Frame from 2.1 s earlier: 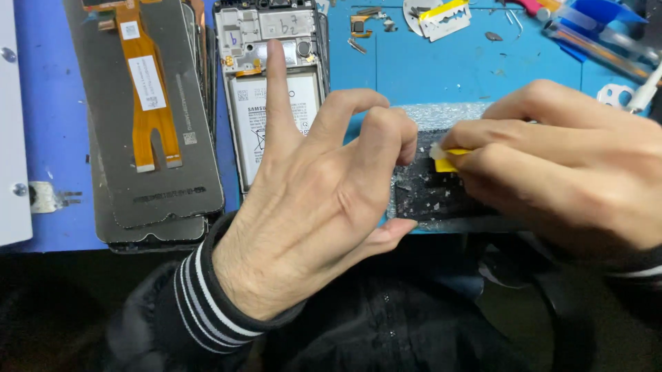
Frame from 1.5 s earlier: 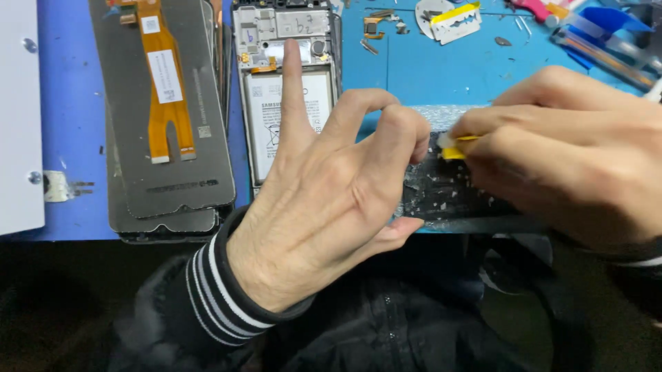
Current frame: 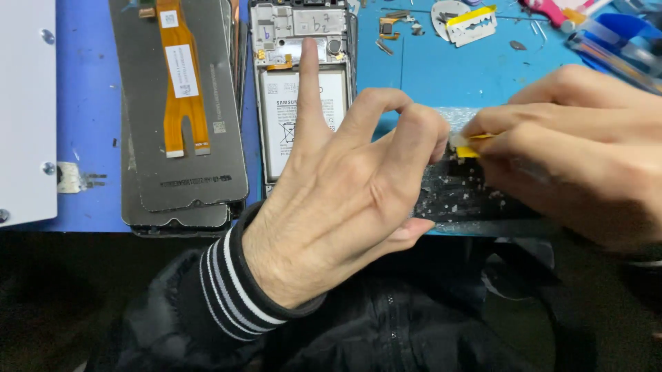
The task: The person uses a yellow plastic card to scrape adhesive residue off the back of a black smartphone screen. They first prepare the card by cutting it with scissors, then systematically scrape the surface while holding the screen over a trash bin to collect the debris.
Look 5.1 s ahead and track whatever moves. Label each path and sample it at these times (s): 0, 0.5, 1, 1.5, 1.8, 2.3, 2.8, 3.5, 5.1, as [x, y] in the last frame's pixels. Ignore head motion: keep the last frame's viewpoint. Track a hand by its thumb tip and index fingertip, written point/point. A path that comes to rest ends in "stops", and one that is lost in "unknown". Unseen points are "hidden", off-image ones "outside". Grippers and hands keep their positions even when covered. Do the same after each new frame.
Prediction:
black smartphone screen: [515, 178] [517, 178] [506, 178] [494, 179] [500, 180] [504, 182] [487, 183] [501, 182] [546, 193]
yellow scraper card: [469, 146] [516, 142] [526, 147] [477, 145] [496, 150] [453, 151] [472, 141] [478, 151] [583, 157]
left hand: [462, 219]/[434, 143] [448, 224]/[438, 139] [432, 210]/[438, 122] [426, 210]/[427, 127] [420, 213]/[436, 124] [411, 221]/[435, 131] [421, 233]/[430, 109] [415, 221]/[436, 122] [440, 236]/[519, 81]
right hand: [508, 159]/[504, 153] [526, 163]/[528, 149] [523, 169]/[520, 152] [495, 169]/[488, 156] [506, 165]/[496, 160] [486, 170]/[469, 158] [503, 162]/[498, 148] [496, 175]/[481, 160] [591, 181]/[576, 160]

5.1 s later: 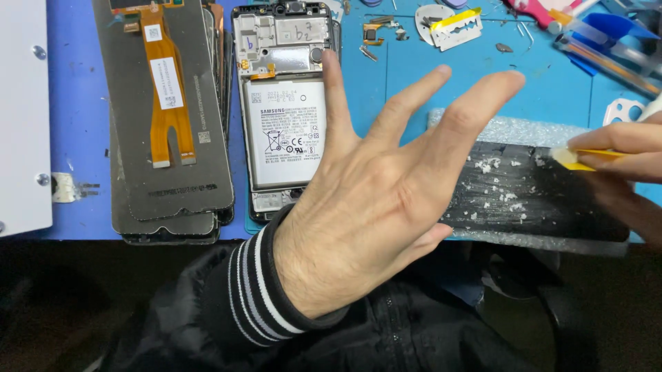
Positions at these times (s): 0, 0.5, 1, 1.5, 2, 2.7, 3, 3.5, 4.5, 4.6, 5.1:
black smartphone screen: [533, 190] [542, 191] [528, 189] [535, 193] [526, 198] [532, 198] [530, 197] [559, 201] [649, 228] outside outside
yellow scraper card: [584, 159] [612, 180] [572, 180] [551, 167] [495, 162] [489, 163] [487, 164] [638, 147] outside outside outside
left hand: [438, 237]/[496, 86] [443, 260]/[480, 82] [434, 240]/[478, 87] [436, 231]/[500, 91] [437, 228]/[500, 69] [440, 228]/[506, 63] [442, 227]/[507, 64] [450, 233]/[533, 68] [524, 281]/outside [545, 296]/outside outside
right hand: [594, 183]/[579, 163] [621, 175]/[599, 186] [583, 204]/[575, 180] [570, 189]/[549, 175] [512, 186]/[500, 171] [507, 188]/[497, 167] [514, 190]/[503, 169] [624, 165]/[613, 147] outside outside outside

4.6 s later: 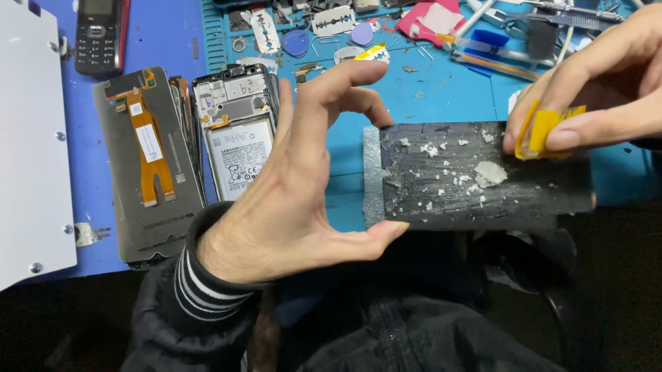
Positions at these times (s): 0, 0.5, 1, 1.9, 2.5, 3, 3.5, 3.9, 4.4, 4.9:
black smartphone screen: [486, 170] [585, 184] outside outside [518, 361] outside outside outside [482, 339] [459, 315]
yellow scraper card: [545, 131] outside outside outside outside outside outside outside [530, 353] [509, 335]
left hand: [395, 224]/[376, 66] [520, 325]/[414, 128] outside outside [526, 328]/[519, 355] outside outside outside/[643, 339] [420, 343]/[492, 272] [412, 340]/[465, 252]
right hand: [562, 143]/[551, 147] outside outside outside outside outside outside outside [532, 370]/[545, 356] [509, 350]/[517, 333]

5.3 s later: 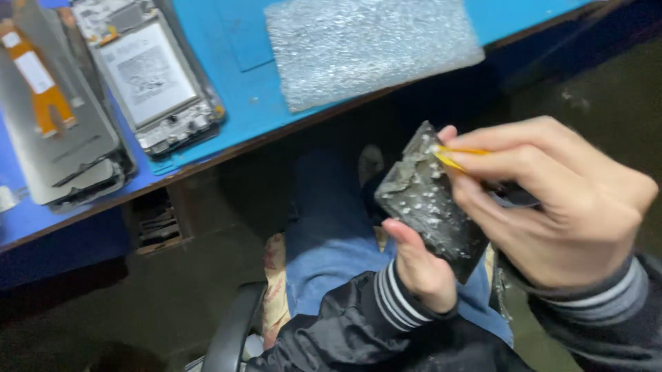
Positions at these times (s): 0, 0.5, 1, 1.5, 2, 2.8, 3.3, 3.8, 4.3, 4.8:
black smartphone screen: [434, 205] [459, 214] [476, 218] [474, 224] [470, 225] [492, 219] [530, 247] [577, 267] [608, 270] [635, 283]
yellow scraper card: [451, 156] [477, 159] [496, 159] [493, 151] [484, 135] [500, 145] [596, 194] [627, 222] [646, 230] outside
left hand: [377, 224]/[420, 137] [408, 222]/[442, 130] [421, 229]/[448, 149] [427, 226]/[462, 146] [417, 232]/[449, 151] [460, 198]/[481, 130] [488, 197]/[549, 169] [564, 209]/[593, 204] [603, 214]/[625, 209] [648, 223]/[660, 211]
right hand: [453, 187]/[458, 161] [472, 187]/[487, 161] [488, 187]/[502, 163] [491, 180]/[505, 159] [493, 179]/[496, 139] [501, 169]/[512, 156] [596, 204]/[619, 196] [626, 230]/[633, 223] [651, 250]/outside outside

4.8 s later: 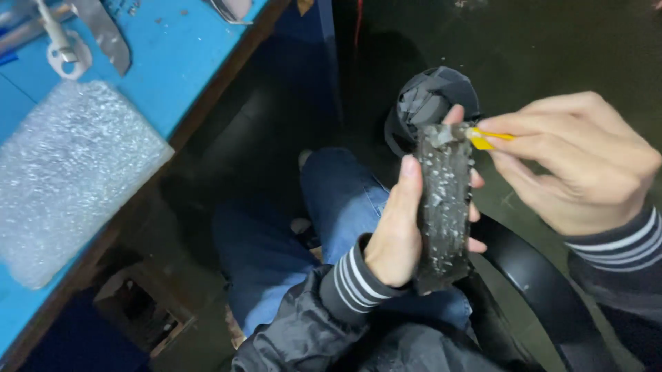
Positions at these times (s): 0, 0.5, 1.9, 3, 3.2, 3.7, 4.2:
black smartphone screen: [446, 205] [506, 201] [521, 194] [501, 183] [518, 186] [535, 180] [566, 182]
yellow scraper card: [483, 138] [550, 145] [543, 134] [558, 164] [569, 132] [576, 121] [589, 127]
left hand: [409, 152]/[443, 113] [476, 142]/[511, 106] [485, 133]/[523, 97] [472, 132]/[520, 113] [493, 128]/[537, 108] [521, 118]/[560, 112] [555, 115]/[592, 103]
right hand: [491, 145]/[482, 140] [556, 151]/[546, 138] [551, 140]/[548, 129] [567, 170]/[573, 160] [584, 138]/[582, 141] [577, 130]/[577, 119] [599, 134]/[603, 130]

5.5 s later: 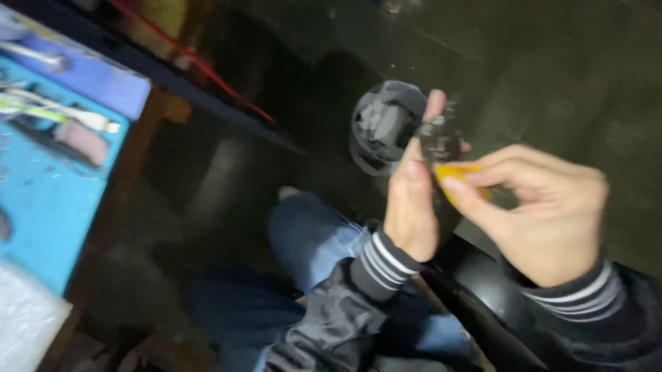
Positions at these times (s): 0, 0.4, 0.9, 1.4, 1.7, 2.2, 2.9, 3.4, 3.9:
black smartphone screen: [445, 167] [434, 171] [432, 167] [449, 180] [433, 187] [419, 178] [415, 178] [403, 165] [393, 169]
yellow scraper card: [455, 178] [440, 167] [439, 184] [443, 137] [416, 134] [407, 146] [408, 144] [398, 151] [398, 165]
left hand: [418, 164]/[455, 118] [404, 161]/[445, 121] [405, 162]/[437, 113] [406, 152]/[451, 144] [391, 144]/[442, 149] [381, 142]/[424, 146] [376, 148]/[413, 144] [367, 151]/[396, 131] [352, 157]/[371, 119]
right hand: [454, 170]/[471, 168] [441, 175]/[451, 169] [439, 170]/[454, 164] [435, 147]/[446, 143] [420, 151]/[428, 149] [410, 155]/[418, 157] [406, 160]/[417, 161] [395, 165]/[406, 166] [394, 182]/[402, 176]

